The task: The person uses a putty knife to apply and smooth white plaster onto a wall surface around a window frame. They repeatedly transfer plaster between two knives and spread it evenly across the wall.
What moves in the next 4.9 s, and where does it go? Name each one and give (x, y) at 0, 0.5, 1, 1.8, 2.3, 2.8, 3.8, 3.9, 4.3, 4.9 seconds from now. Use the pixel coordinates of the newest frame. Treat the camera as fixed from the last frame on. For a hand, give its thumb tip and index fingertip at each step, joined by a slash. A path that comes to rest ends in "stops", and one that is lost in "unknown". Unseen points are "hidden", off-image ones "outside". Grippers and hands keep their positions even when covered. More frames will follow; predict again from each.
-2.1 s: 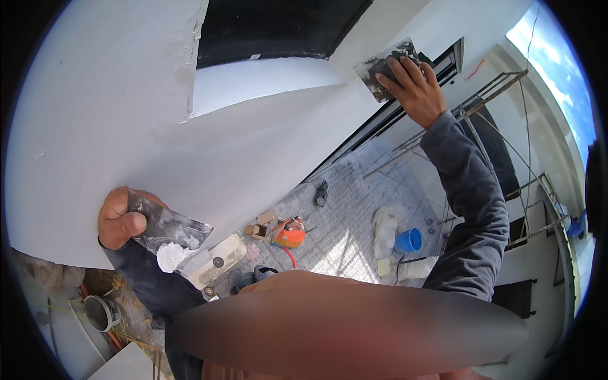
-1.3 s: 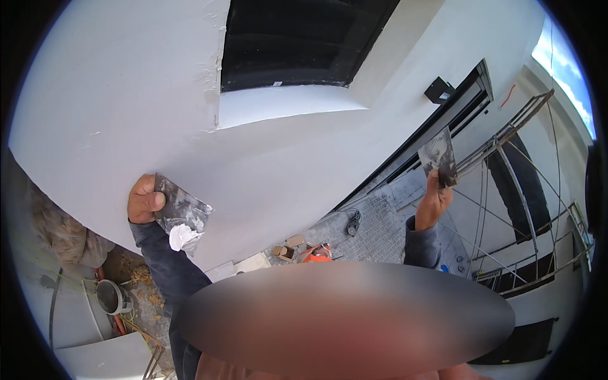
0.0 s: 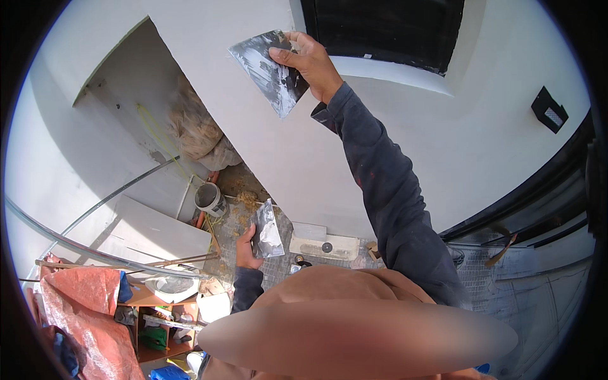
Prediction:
metal putty knife with a blob of white plaster: (268, 233) (255, 237) (259, 237) (256, 230) (255, 231) (251, 230) (267, 219) (261, 227) (253, 235) (254, 235)
metal putty knife smeared with plaster: (271, 70) (269, 75) (261, 91) (261, 89) (262, 90) (286, 173) (312, 85) (306, 78) (295, 89) (261, 120)
left hand: (251, 225)/(259, 221) (239, 230)/(247, 227) (243, 231)/(251, 228) (240, 222)/(249, 218) (239, 223)/(248, 219) (238, 226)/(246, 221) (256, 213)/(261, 207) (249, 222)/(254, 216) (238, 234)/(243, 227) (241, 233)/(247, 228)
right hand: (270, 51)/(277, 41) (272, 54)/(276, 46) (260, 78)/(301, 41) (260, 78)/(300, 34) (260, 77)/(297, 36) (288, 160)/(307, 140) (325, 84)/(348, 32) (314, 80)/(336, 27) (304, 82)/(325, 31) (259, 115)/(256, 84)

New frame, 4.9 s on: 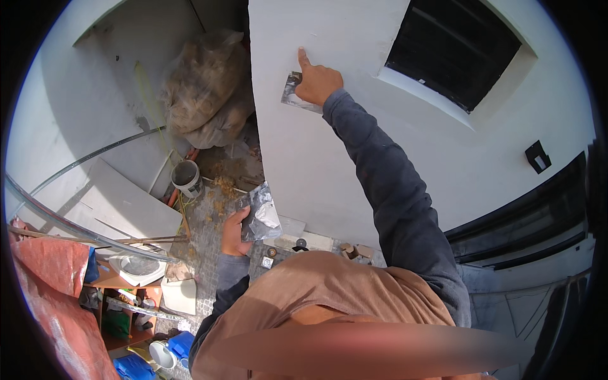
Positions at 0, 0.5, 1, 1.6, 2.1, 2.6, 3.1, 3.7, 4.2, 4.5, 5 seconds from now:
metal putty knife with a blob of white plaster: (259, 214) (257, 220) (259, 218) (315, 226) (325, 234) (320, 234) (335, 248) (342, 251) (329, 241) (339, 248) (360, 253)
metal putty knife smeared with plaster: (300, 92) (330, 19) (299, 112) (344, 218) (356, 226) (352, 222) (370, 233) (377, 249) hidden hidden (368, 293)
left hand: (246, 210)/(252, 206) (241, 218)/(245, 214) (241, 217)/(245, 214) (311, 215)/(317, 218) (328, 217)/(336, 221) (321, 219)/(329, 220) (336, 229)/(343, 230) (345, 236)/(353, 240) (327, 229)/(335, 234) (340, 239)/(342, 245) (358, 245)/(361, 251)
right hand: (303, 86)/(305, 57) (337, 20)/(339, 13) (304, 116)/(303, 114) (341, 223)/(342, 220) (325, 293)/(320, 290) (332, 293)/(328, 288) (377, 246)/(361, 241) (375, 260)/(363, 264) unknown

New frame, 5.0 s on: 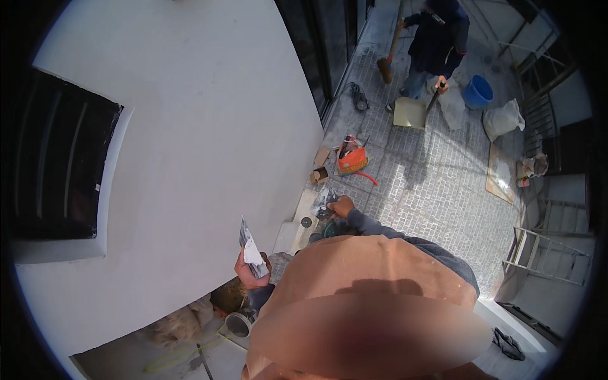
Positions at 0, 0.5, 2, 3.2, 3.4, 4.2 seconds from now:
metal putty knife with a blob of white plaster: (251, 249) (216, 256) (187, 299) (189, 304) (189, 304) (219, 281)
metal putty knife smeared with plaster: (326, 202) (347, 165) hidden (385, 170) (368, 179) (304, 211)
left hand: (242, 249)/(248, 249) (204, 255)/(210, 250) (190, 309)/(188, 295) (189, 309)/(189, 299) (187, 308)/(190, 301) (207, 287)/(208, 275)
right hand: (328, 202)/(334, 206) (350, 173)/(357, 172) unknown

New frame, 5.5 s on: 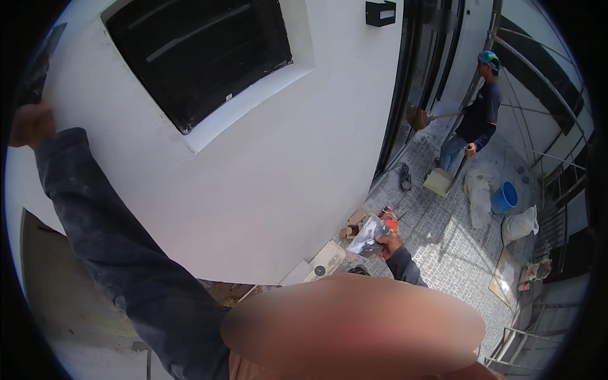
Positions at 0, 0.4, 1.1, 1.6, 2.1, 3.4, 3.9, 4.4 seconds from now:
metal putty knife smeared with plaster: (370, 237) (295, 63) hidden hidden hidden hidden (113, 69) (324, 261)
right hand: (375, 239)/(374, 231) (332, 87)/(314, 58) unknown

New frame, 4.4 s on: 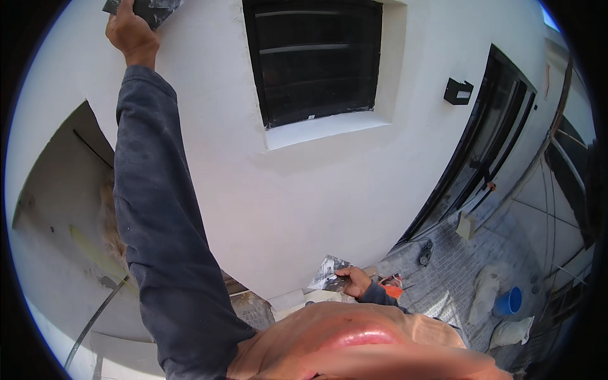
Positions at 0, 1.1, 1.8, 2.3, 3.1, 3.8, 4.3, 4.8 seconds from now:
metal putty knife with a blob of white plaster: (147, 8) (235, 255) (240, 270) (242, 270) (192, 266) (187, 294) (211, 218) (194, 239)
metal putty knife smeared with plaster: (331, 275) (257, 129) (228, 123) (229, 122) (184, 116) (253, 247) (272, 198) (196, 132)
left hand: outside (208, 261)/(212, 251) (218, 277)/(220, 268) (218, 275)/(220, 266) (170, 274)/(172, 260) (171, 303)/(171, 293) (190, 215)/(197, 208) (176, 241)/(180, 232)
right hand: (335, 271)/(329, 266) (262, 114)/(251, 54) (222, 109)/(233, 57) (237, 112)/(231, 68) (190, 110)/(188, 105) (256, 241)/(250, 235) (295, 199)/(268, 200) (214, 114)/(192, 134)

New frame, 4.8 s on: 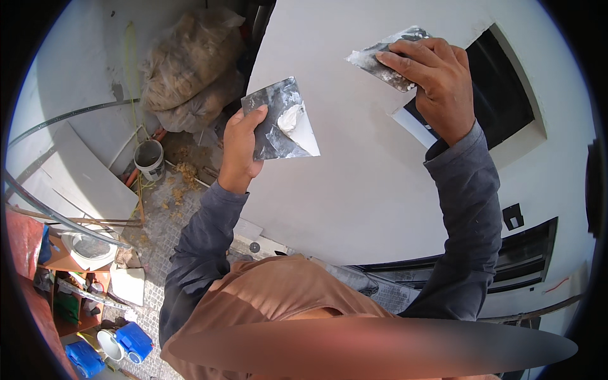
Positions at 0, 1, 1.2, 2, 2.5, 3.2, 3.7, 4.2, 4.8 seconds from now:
metal putty knife with a blob of white plaster: (281, 121) (212, 202) (213, 185) (219, 166) (196, 187) (208, 179) (233, 169) (201, 172) (228, 160)
metal putty knife smeared with plaster: (391, 59) (416, 49) outside outside outside outside (362, 15) (398, 26) (385, 82)
left hand: (263, 107)/(273, 103) (201, 196)/(202, 194) (200, 179)/(202, 176) (205, 163)/(208, 156) (182, 183)/(185, 178) (192, 175)/(195, 169) (216, 164)/(220, 157) (182, 171)/(186, 164) (209, 150)/(214, 142)
right hand: (416, 66)/(389, 57) (413, 56)/(397, 47) outside outside outside outside (363, 28)/(349, 20) (400, 38)/(380, 23) (384, 94)/(377, 80)

